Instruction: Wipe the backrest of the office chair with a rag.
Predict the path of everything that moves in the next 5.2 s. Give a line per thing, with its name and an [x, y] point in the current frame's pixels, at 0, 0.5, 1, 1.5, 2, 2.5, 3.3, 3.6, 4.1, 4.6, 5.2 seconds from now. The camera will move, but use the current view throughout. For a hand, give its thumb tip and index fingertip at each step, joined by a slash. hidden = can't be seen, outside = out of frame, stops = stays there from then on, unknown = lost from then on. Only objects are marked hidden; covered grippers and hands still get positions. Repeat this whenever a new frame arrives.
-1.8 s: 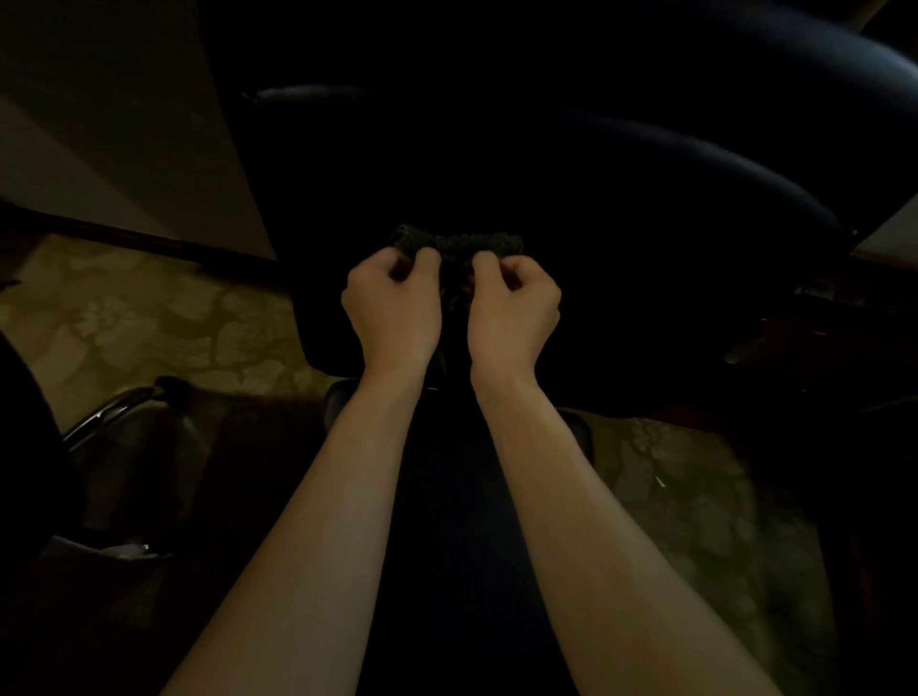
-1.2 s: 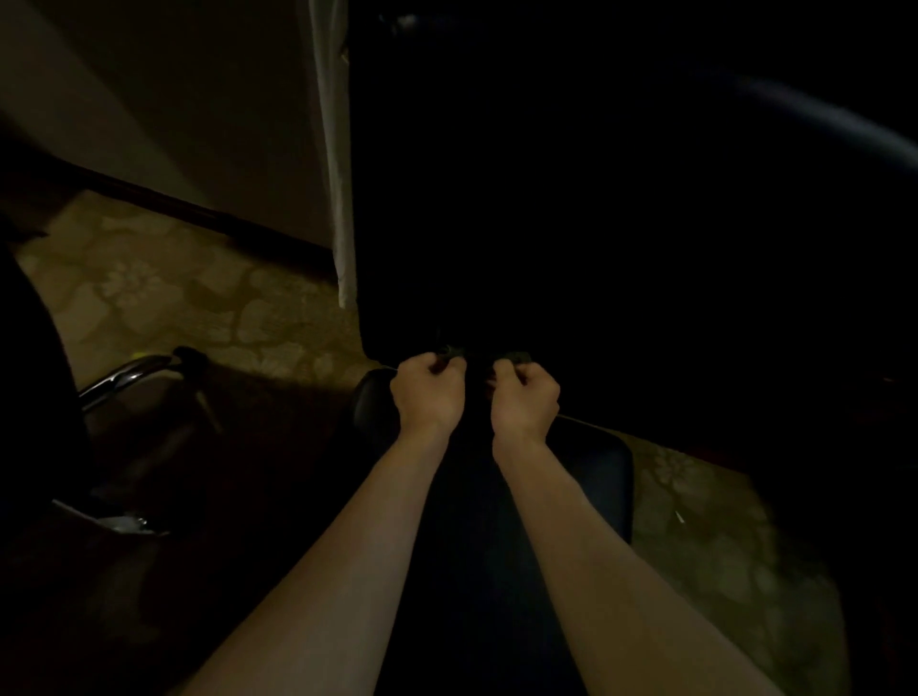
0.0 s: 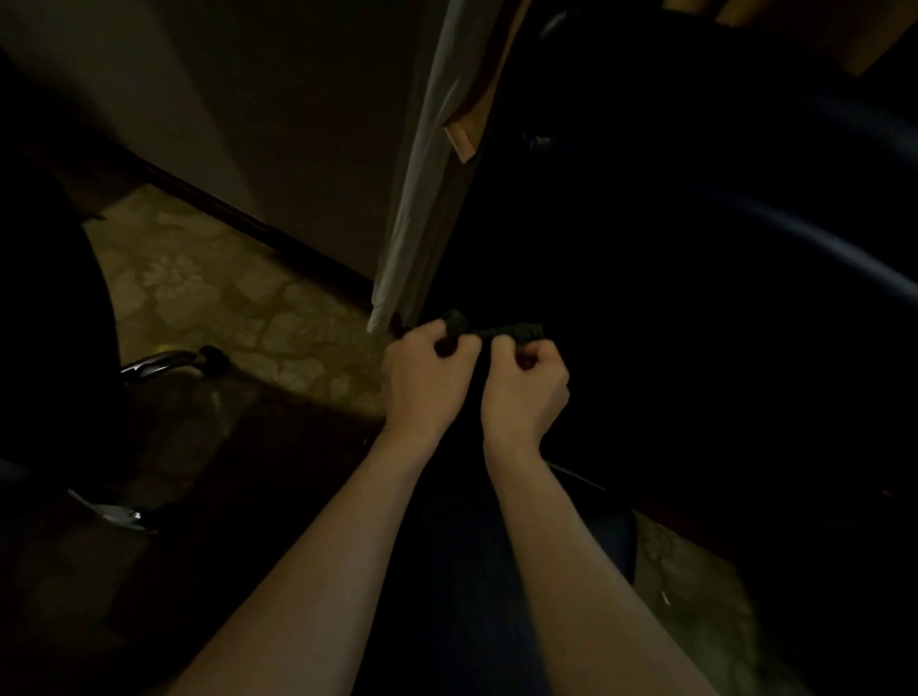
dark green rag: [489, 336] [466, 415] [503, 260] [559, 177] [571, 197] [618, 119] [582, 132] [596, 262] [499, 420] [486, 432] [550, 441]
left hand: [469, 333]/[464, 367] [444, 405]/[448, 422] [471, 239]/[466, 261] [527, 193]/[519, 212] [541, 183]/[531, 207] [580, 115]/[563, 139] [550, 128]/[549, 155] [571, 258]/[558, 288] [478, 415]/[486, 422] [477, 423]/[475, 401] [533, 433]/[532, 423]
right hand: [507, 337]/[503, 358] [483, 417]/[476, 428] [521, 273]/[507, 295] [589, 178]/[578, 203] [591, 208]/[579, 236] [649, 120]/[642, 143] [598, 144]/[589, 171] [618, 276]/[612, 307] [516, 429]/[509, 439] [502, 439]/[507, 431] [566, 448]/[560, 447]

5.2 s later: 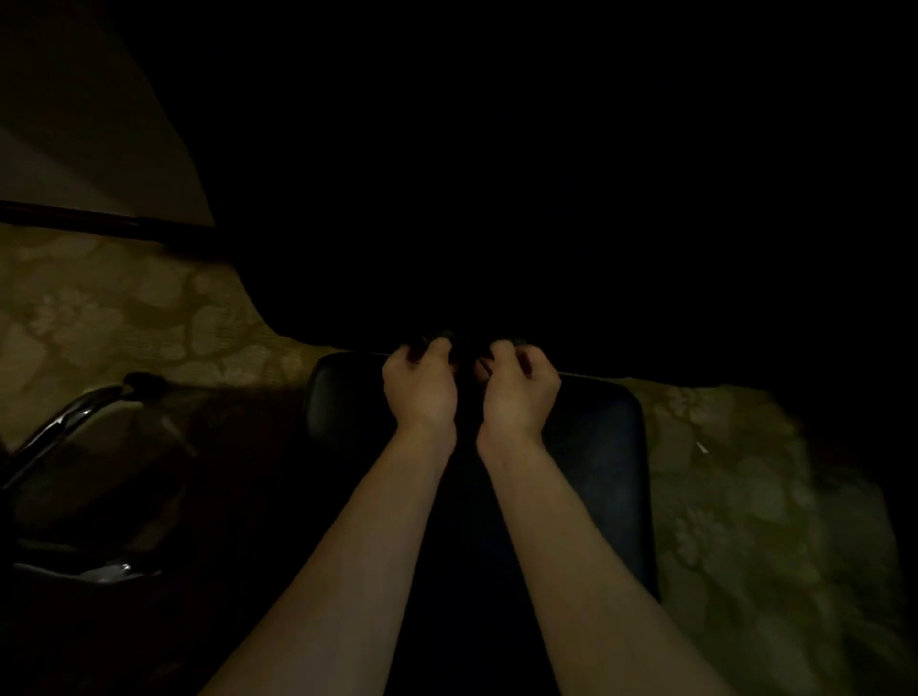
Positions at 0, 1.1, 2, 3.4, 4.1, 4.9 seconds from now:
dark green rag: [470, 346] [602, 342] [695, 360] [742, 319] [735, 296] [658, 312]
left hand: [447, 345]/[444, 333] [581, 346]/[582, 333] [677, 360]/[667, 351] [718, 321]/[703, 313] [700, 297]/[713, 295] [618, 314]/[630, 316]
right hand: [494, 347]/[484, 349] [634, 349]/[622, 356] [730, 371]/[734, 378] [783, 329]/[785, 338] [776, 302]/[764, 311] [699, 319]/[683, 328]

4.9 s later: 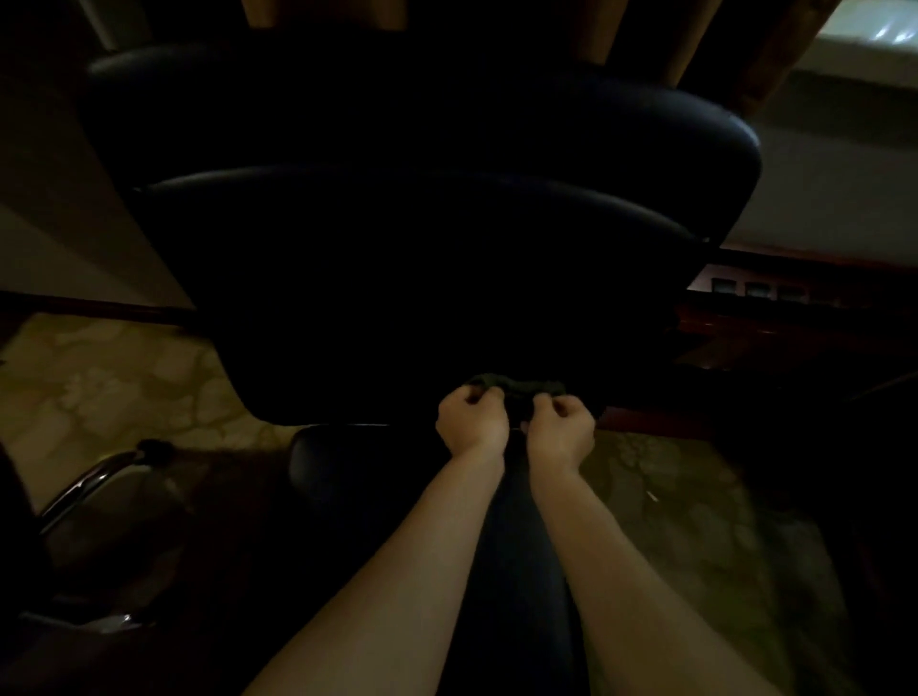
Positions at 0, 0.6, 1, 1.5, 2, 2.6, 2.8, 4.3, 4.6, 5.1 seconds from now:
dark green rag: [518, 392] [375, 311] [361, 412] [320, 425] [291, 384] [465, 218] [475, 242] [210, 161] [263, 152] [676, 224]
left hand: [492, 394]/[500, 395] [345, 320]/[356, 320] [343, 418]/[346, 415] [307, 428]/[309, 413] [279, 388]/[282, 387] [426, 212]/[439, 227] [439, 251]/[451, 256] [169, 167]/[183, 184] [237, 161]/[242, 176] [639, 210]/[641, 228]
right hand: [544, 396]/[534, 402] [406, 309]/[401, 322] [397, 415]/[386, 409] [351, 418]/[354, 415] [326, 391]/[324, 384] [508, 235]/[498, 235] [512, 249]/[503, 255] [248, 130]/[242, 163] [305, 121]/[300, 155] [710, 224]/[701, 246]

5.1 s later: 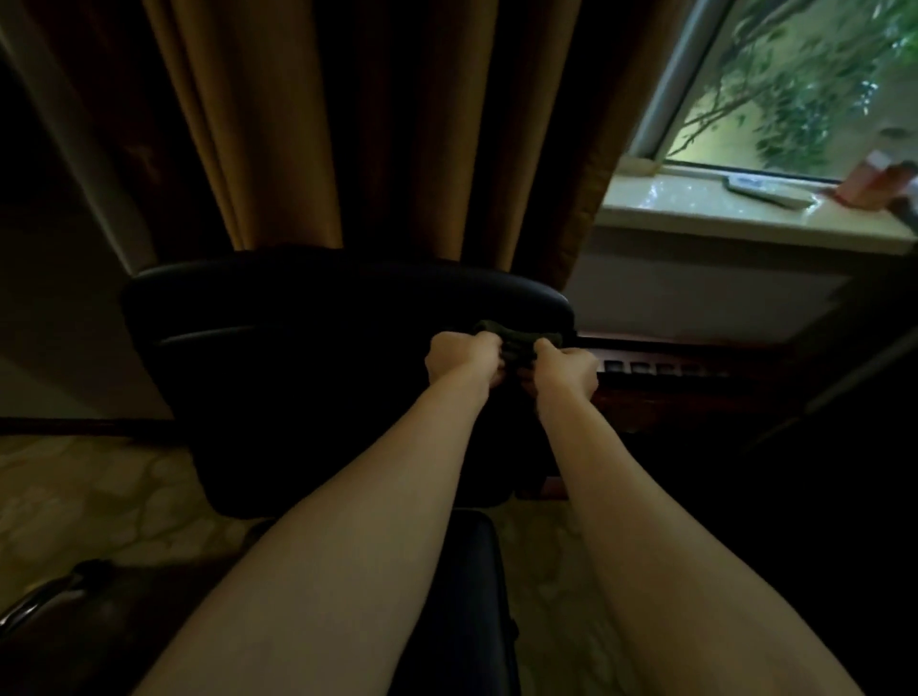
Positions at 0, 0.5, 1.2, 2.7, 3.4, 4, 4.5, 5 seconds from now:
dark green rag: [518, 346] [501, 385] [352, 483] outside hidden hidden hidden hidden
left hand: [493, 338]/[496, 349] [475, 385]/[478, 393] [328, 482]/[325, 511] outside unknown
right hand: [540, 344]/[534, 359] [523, 382]/[517, 388] [385, 471]/[385, 491] outside unknown

